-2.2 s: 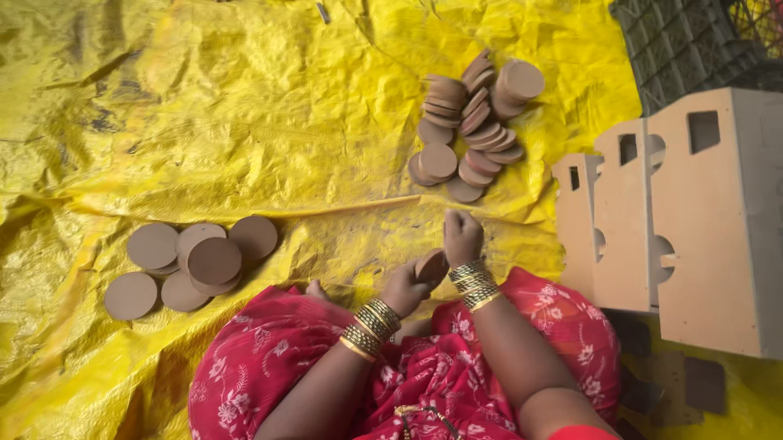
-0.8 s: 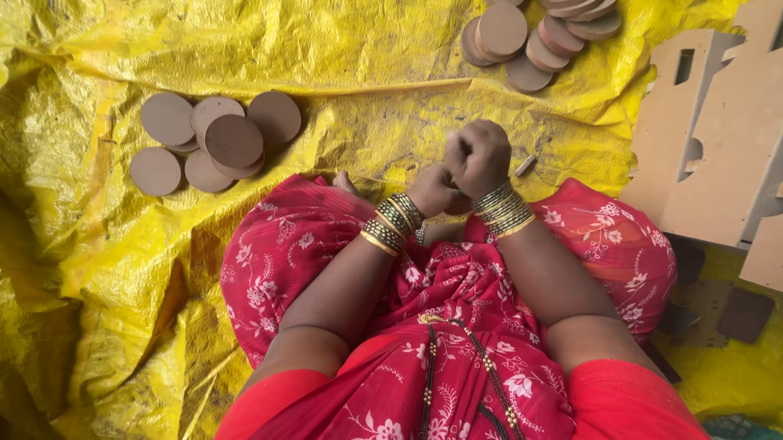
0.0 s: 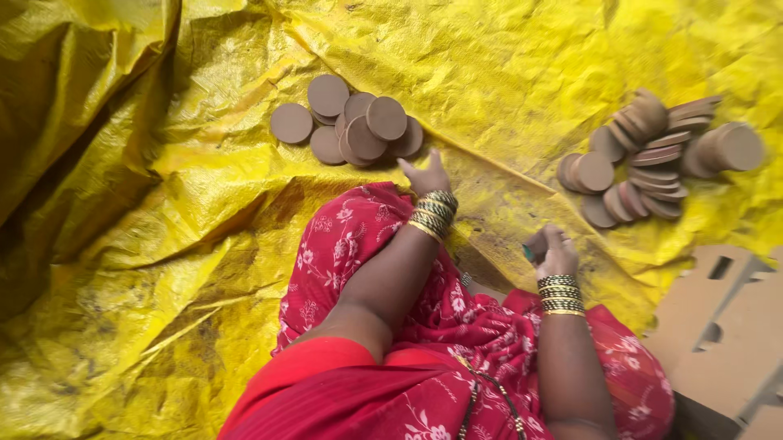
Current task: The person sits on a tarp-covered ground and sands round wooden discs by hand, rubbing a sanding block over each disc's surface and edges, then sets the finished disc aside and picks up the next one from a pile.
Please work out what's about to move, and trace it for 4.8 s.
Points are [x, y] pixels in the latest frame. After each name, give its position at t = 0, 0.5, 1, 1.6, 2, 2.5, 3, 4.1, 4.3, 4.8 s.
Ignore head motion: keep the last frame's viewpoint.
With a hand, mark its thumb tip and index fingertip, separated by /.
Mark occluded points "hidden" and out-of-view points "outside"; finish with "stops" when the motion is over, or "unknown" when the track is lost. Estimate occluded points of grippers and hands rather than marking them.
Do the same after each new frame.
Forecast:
folded brown and teal sandpaper: [535, 247] [580, 268] [713, 346] [673, 312] [533, 259] [558, 258] [568, 260] [569, 231] [561, 225] [605, 237]
left hand: [432, 141]/[395, 150] [472, 176]/[446, 158] [497, 359]/[499, 324] [503, 343]/[505, 329] [535, 261]/[524, 275] [543, 255]/[543, 255] [547, 252]/[552, 262] [555, 234]/[559, 245] [557, 229]/[557, 239] [617, 232]/[590, 240]
right hand: [551, 222]/[549, 224] [599, 239]/[586, 235] [707, 333]/[731, 325] [677, 304]/[688, 279] [519, 279]/[551, 234] [549, 278]/[579, 239] [571, 271]/[588, 236] [565, 250]/[583, 233] [559, 247]/[582, 228] [601, 237]/[612, 222]

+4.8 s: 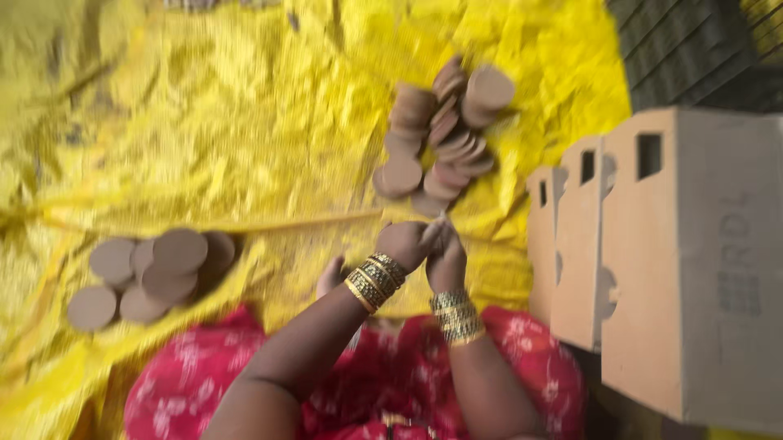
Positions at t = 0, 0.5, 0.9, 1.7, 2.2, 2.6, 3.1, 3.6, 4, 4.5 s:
folded brown and teal sandpaper: [438, 227] [432, 229] [429, 229] [422, 246] [375, 279] hidden hidden hidden [384, 224] [354, 236]
round brown wooden disc: [403, 174] [404, 171] [391, 192] [343, 340] [371, 386] [338, 382] [381, 417] [359, 341] [328, 256] [323, 248]
small stack of wooden discs: [388, 182] [396, 180] [387, 198] [382, 194] stops
left hand: [439, 221]/[431, 236] [422, 194]/[408, 146] [410, 215]/[390, 172] [354, 369]/[350, 307] [379, 412]/[383, 351] [347, 406]/[358, 346] outside/[390, 382] [367, 368]/[372, 304] [324, 227]/[345, 228] [311, 225]/[334, 220]
right hand: [435, 230]/[439, 210] [428, 234]/[430, 217] [426, 232]/[428, 217] [408, 238]/[420, 239] [353, 281]/[367, 270] [287, 332]/[315, 293] [314, 377]/[332, 329] [335, 327]/[334, 313] [376, 224]/[379, 213] [355, 229]/[349, 233]

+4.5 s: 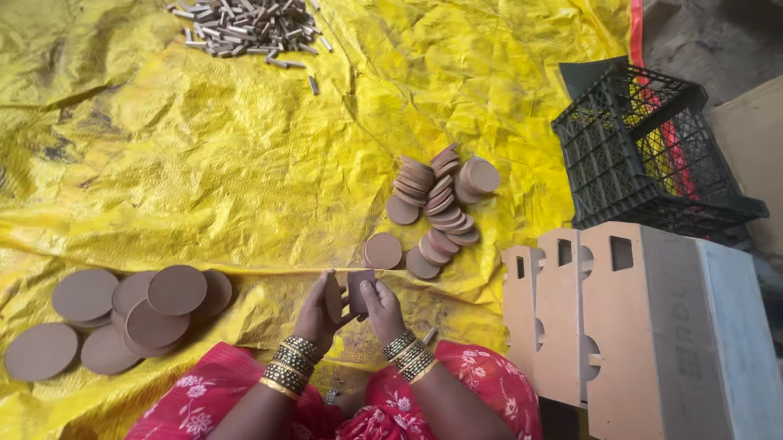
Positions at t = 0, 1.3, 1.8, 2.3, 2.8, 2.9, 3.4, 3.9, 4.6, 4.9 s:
folded brown and teal sandpaper: [361, 290] [341, 288] [341, 296] [350, 289] [347, 291] [326, 314] [362, 297] [356, 305] [350, 298] [353, 309]
round brown wooden disc: [332, 299] [325, 318] [329, 320] [336, 317] [333, 310] [331, 299] [335, 302] [351, 313] hidden hidden
left hand: [323, 276]/[340, 272] [314, 285]/[336, 280] [318, 292]/[347, 298] [319, 294]/[345, 295] [317, 289]/[343, 290] [314, 291]/[338, 286] [316, 283]/[349, 289] [341, 292]/[359, 313] [362, 315]/[359, 313] [359, 320]/[357, 320]
right hand: [364, 283]/[355, 287] [339, 311]/[343, 285] [346, 308]/[339, 285] [347, 306]/[345, 285] [350, 312]/[351, 285] [342, 323]/[340, 295] [367, 295]/[363, 282] [361, 291]/[360, 295] [347, 307]/[348, 287] [343, 312]/[346, 281]

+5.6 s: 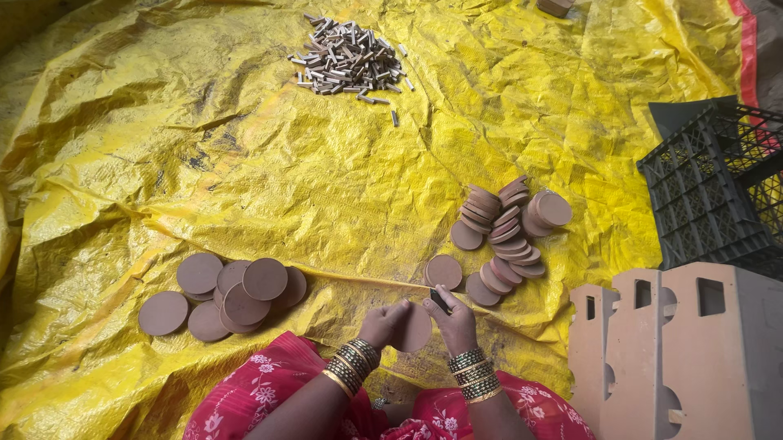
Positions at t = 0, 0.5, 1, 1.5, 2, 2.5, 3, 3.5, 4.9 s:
folded brown and teal sandpaper: [439, 301] [427, 299] [414, 298] [426, 312] [421, 315] [442, 316] [439, 311] hidden [431, 312]
round brown wooden disc: [411, 328] [409, 324] [405, 325] [407, 328] [409, 316] [425, 322] [431, 326] [427, 334] [418, 330]
left hand: [405, 304]/[405, 319] [396, 296]/[408, 311] [395, 297]/[409, 308] [396, 300]/[409, 310] [414, 328]/[413, 310] [423, 334]/[426, 313] [425, 339]/[433, 318] [420, 344]/[427, 330] [418, 339]/[420, 325]
right hand: [427, 303]/[437, 287] [412, 329]/[416, 298] [411, 326]/[422, 292] [426, 311]/[428, 299] [428, 304]/[427, 296] [451, 293]/[443, 307] [443, 292]/[438, 307] [427, 298]/[422, 308] [419, 304]/[425, 307]

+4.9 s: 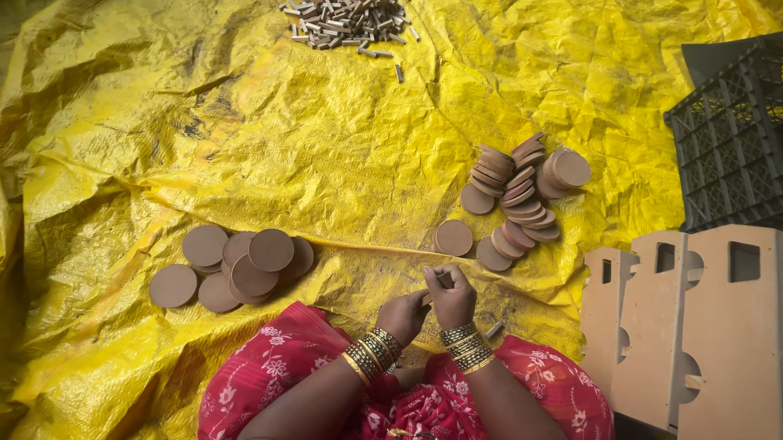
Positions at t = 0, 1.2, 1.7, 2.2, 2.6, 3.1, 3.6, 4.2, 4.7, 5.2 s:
folded brown and teal sandpaper: [442, 279] hidden [445, 295] [452, 285] [448, 297] [448, 290] hidden hidden hidden hidden
round brown wooden disc: [428, 297] [431, 297] [431, 300] [440, 306] [439, 311] [442, 313] [441, 317] [431, 315] [440, 314] [439, 315]
left hand: [429, 306]/[430, 292] [434, 306]/[433, 297] [435, 306]/[429, 300] [441, 316]/[445, 299] [433, 323]/[439, 309] [436, 325]/[442, 312] [434, 327]/[438, 316] [436, 323]/[436, 312] [436, 327]/[441, 309] [435, 327]/[442, 309]
right hand: [429, 272]/[435, 274] [431, 277]/[426, 270] [444, 263]/[440, 274] [453, 262]/[450, 279] [447, 264]/[445, 283] [452, 261]/[445, 282] [451, 263]/[447, 288] [440, 269]/[442, 295] [454, 264]/[449, 285] [451, 264]/[450, 286]

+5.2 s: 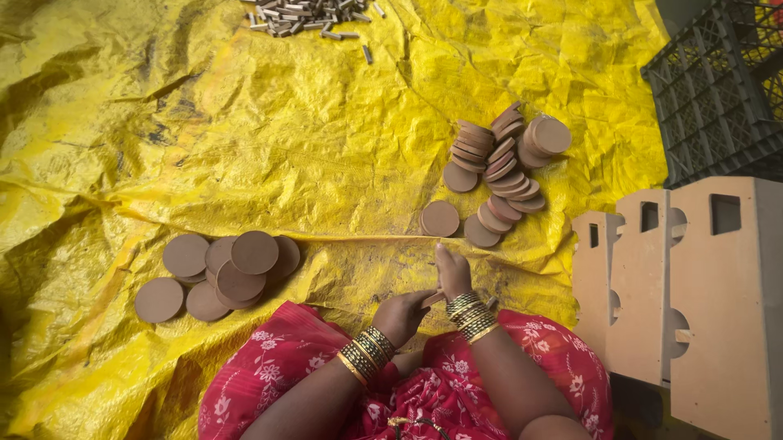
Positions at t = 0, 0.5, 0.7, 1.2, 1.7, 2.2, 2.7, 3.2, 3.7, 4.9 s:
left hand: [429, 310]/[434, 291] [435, 307]/[430, 296] [432, 292]/[433, 289] [432, 301]/[433, 287] [433, 297]/[431, 283] [428, 304]/[430, 283] [427, 303]/[428, 281] [430, 303]/[433, 286] [425, 305]/[432, 288] [425, 308]/[424, 292]

